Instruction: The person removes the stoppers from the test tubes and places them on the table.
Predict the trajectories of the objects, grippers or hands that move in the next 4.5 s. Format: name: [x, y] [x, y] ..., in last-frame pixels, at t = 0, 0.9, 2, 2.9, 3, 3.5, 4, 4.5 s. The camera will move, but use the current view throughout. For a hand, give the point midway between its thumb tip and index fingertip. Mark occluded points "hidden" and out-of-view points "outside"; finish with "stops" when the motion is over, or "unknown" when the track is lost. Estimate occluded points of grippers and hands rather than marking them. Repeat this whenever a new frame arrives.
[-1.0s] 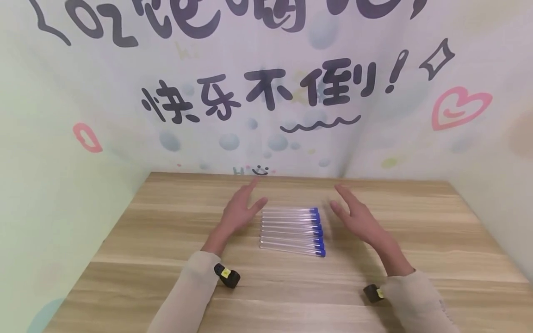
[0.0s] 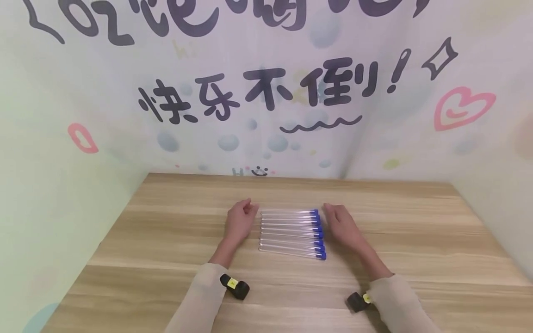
clear test tube: [287, 211] [288, 210] [287, 198] [290, 202] [289, 202] [289, 202] stops
blue stopper: [315, 212] [316, 211] [315, 200] [316, 202] [316, 202] [316, 202] stops
left hand: [254, 202] [260, 208] [261, 198] [266, 200] [266, 200] [266, 200] [265, 199] [261, 195]
right hand: [326, 214] [317, 214] [314, 200] [315, 202] stops

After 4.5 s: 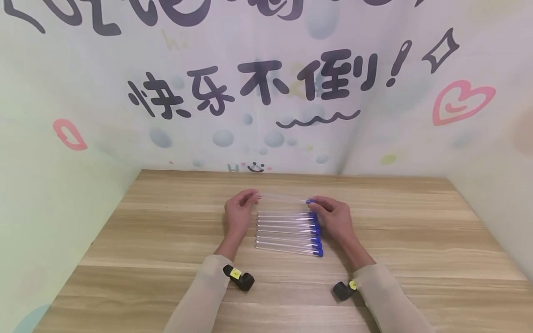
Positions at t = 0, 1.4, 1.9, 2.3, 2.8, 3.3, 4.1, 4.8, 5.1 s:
right hand: [309, 202] [313, 201] [313, 200] [313, 200] [313, 199] [313, 199] [316, 198] stops

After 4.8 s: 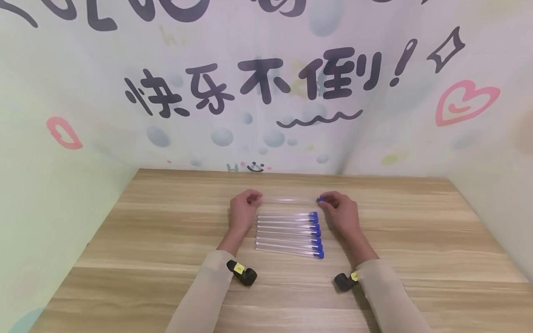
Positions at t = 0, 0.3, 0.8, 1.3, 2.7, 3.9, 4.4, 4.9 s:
left hand: [261, 197] [260, 197] [260, 197] [260, 197] [260, 196] [254, 199] [258, 208] [258, 210]
right hand: [321, 199] [319, 200] [319, 199] [318, 199] [319, 200] [324, 204] [319, 211] [318, 213]

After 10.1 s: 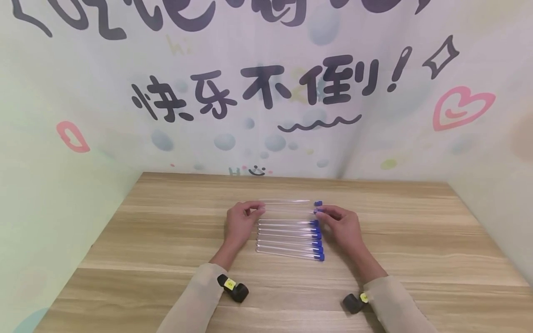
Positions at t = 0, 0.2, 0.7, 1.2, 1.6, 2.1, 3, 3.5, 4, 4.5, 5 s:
left hand: [264, 207] [264, 207] [260, 205] [261, 207] [261, 209] [262, 209] [261, 207] [261, 207] [259, 212] [258, 218] [258, 220]

